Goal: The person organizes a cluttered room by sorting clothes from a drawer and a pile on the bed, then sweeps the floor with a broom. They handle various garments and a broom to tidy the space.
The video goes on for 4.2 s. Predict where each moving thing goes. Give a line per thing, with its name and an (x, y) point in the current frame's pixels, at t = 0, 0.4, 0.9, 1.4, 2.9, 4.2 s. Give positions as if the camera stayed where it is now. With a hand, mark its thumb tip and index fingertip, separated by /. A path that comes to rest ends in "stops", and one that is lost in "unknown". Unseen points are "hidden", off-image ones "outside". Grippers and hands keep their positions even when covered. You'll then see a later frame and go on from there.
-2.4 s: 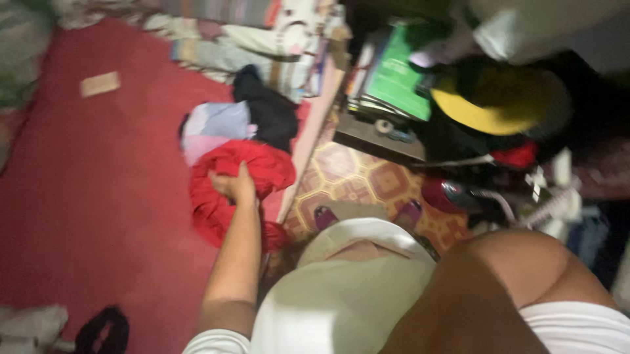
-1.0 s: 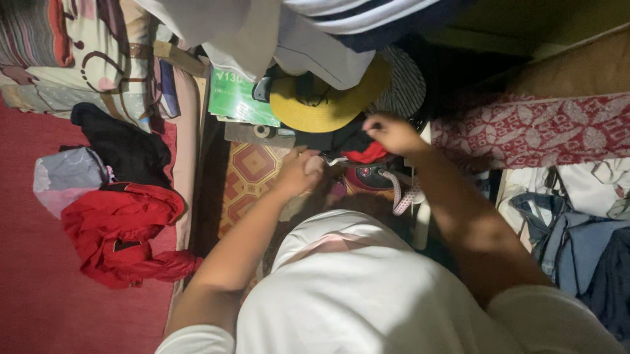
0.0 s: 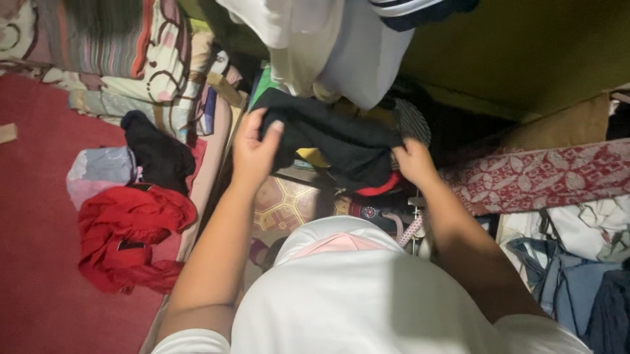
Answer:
black garment: (330, 138) (337, 169) (281, 168) (234, 226) (201, 214) (146, 196)
left hand: (283, 128)/(273, 110) (331, 172)/(326, 159) (184, 194)/(174, 161) (80, 248)/(82, 241) (40, 193)/(46, 186) (30, 162)/(29, 152)
right hand: (390, 149)/(390, 144) (330, 194)/(338, 171) (372, 144)/(370, 129) (344, 175)/(329, 165) (317, 160)/(326, 154) (168, 262)/(186, 230)

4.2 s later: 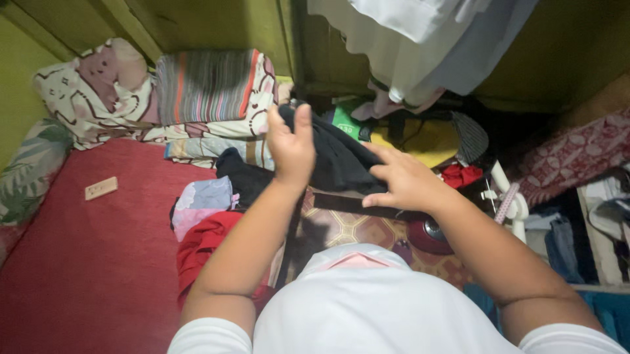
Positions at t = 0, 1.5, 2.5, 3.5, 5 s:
black garment: (337, 157) (350, 192) (343, 175) (364, 129) (364, 129)
yellow hat with red band: (418, 141) (418, 141) (418, 141) (454, 115) (499, 116)
left hand: (306, 109)/(293, 109) (310, 193)/(327, 193) (335, 175)/(322, 172) (372, 167)/(364, 151) (441, 196)/(443, 196)
right hand: (370, 201)/(377, 176) (390, 211)/(389, 175) (368, 152)/(363, 127) (491, 120)/(486, 112) (527, 138)/(522, 128)

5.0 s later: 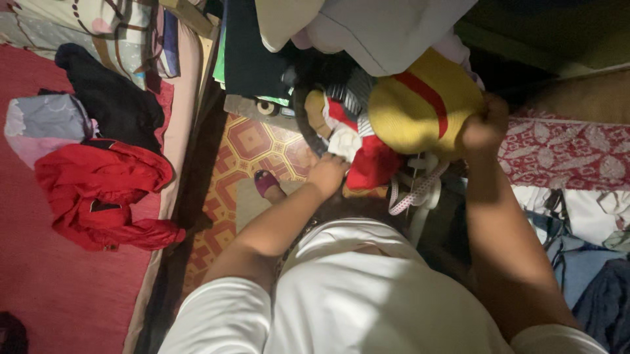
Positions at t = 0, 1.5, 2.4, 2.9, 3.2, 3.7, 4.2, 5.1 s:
yellow hat with red band: (425, 106) (456, 122) (451, 107) (469, 92) (462, 90) (463, 87) (480, 82) (370, 123)
small red cloth: (372, 162) (386, 169) (345, 158) (343, 151) (341, 153) (345, 104) (349, 122) (320, 126)
gray cloth: hidden hidden (326, 121) (329, 110) (323, 114) (297, 95) (301, 111) (300, 98)
left hand: (342, 171)/(348, 168) (398, 134)/(394, 131) (298, 116)/(302, 112) (367, 157)/(384, 145) (358, 138)/(359, 137) (331, 73)/(330, 53) (335, 98)/(332, 98) (332, 144)/(318, 124)
right hand: (478, 114)/(480, 98) (518, 129)/(522, 115) (520, 117)/(524, 101) (538, 102)/(540, 90) (531, 96)/(533, 84) (534, 87)/(534, 77) (556, 81)/(558, 69) (412, 126)/(424, 107)

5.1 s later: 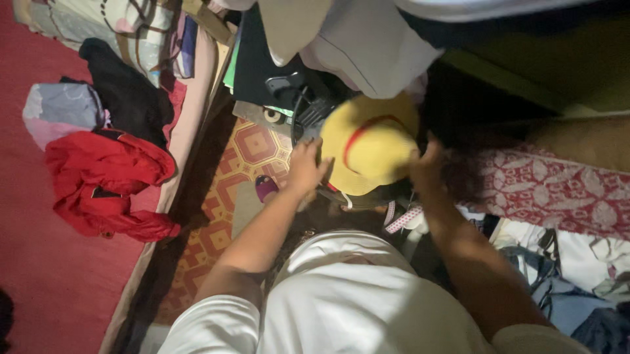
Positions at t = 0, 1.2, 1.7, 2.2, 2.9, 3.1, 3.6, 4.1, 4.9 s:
red jacket: (110, 184) (110, 184) (102, 171) (49, 183) (140, 174) (171, 171) (427, 124) (363, 130) (355, 121)
yellow hat with red band: (369, 143) (351, 124) stops
left hand: (329, 159)/(318, 138) (263, 151)/(259, 139) (147, 176)/(140, 170) (132, 192)/(131, 186) (178, 179)/(185, 175) (184, 211)/(195, 205) (264, 166)/(270, 155) (269, 159)/(271, 153) (286, 170)/(288, 171)
right hand: (411, 150)/(425, 132) (274, 173)/(266, 161) (159, 192)/(151, 185) (145, 175)/(145, 158) (196, 206)/(205, 153) (212, 194)/(216, 158) (430, 138)/(465, 127) (411, 95)/(435, 85) (361, 157)/(380, 138)

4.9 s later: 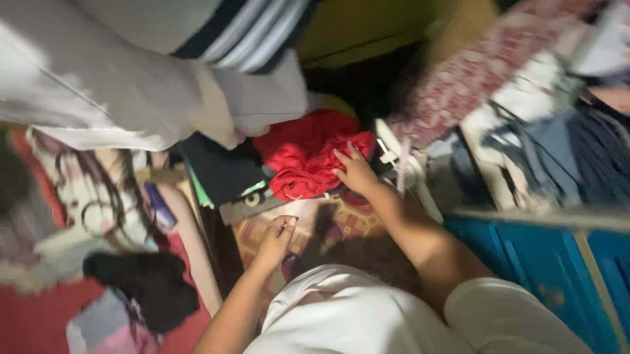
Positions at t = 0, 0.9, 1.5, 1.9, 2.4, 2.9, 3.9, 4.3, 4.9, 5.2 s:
red jacket: (310, 152) (316, 139) (316, 139) (316, 139) (316, 139) hidden hidden hidden hidden hidden
left hand: (292, 222)/(294, 222) (382, 260)/(378, 260) (411, 304)/(406, 300) (404, 334)/(401, 330) outside outside outside outside outside outside
right hand: (335, 171)/(335, 148) (453, 289)/(455, 281) (445, 347)/(445, 342) outside outside outside outside outside outside outside

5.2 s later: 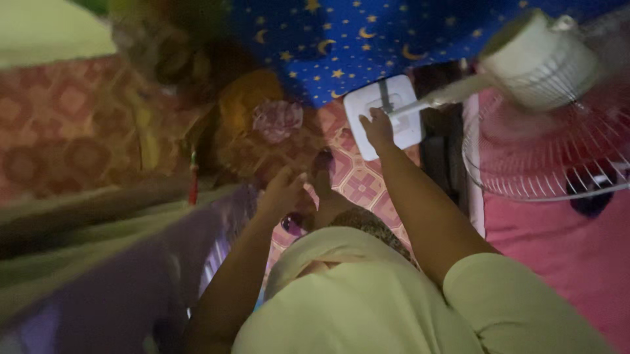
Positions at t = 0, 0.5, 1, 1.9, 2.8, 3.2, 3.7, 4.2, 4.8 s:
white standing fan with red blades: (458, 90) (460, 97) (455, 100) (438, 111) stops
broom with red handle: (195, 162) (195, 162) (195, 162) (195, 157) (378, 208) (397, 320) (393, 290) (389, 221) (323, 126)
left hand: (302, 179)/(303, 174) (316, 157)/(317, 156) (299, 139)/(298, 135) (205, 180)/(202, 178) (357, 244)/(361, 241) (385, 263)/(386, 259) (401, 242)/(400, 245) (325, 197)/(328, 188) (256, 151)/(256, 143)
right hand: (360, 116)/(369, 107) (445, 86)/(454, 86) (423, 74)/(437, 70) (299, 171)/(301, 166) (379, 283)/(378, 276) (378, 345)/(376, 346) (380, 311)/(386, 316) (396, 272)/(391, 264) (341, 164)/(330, 163)

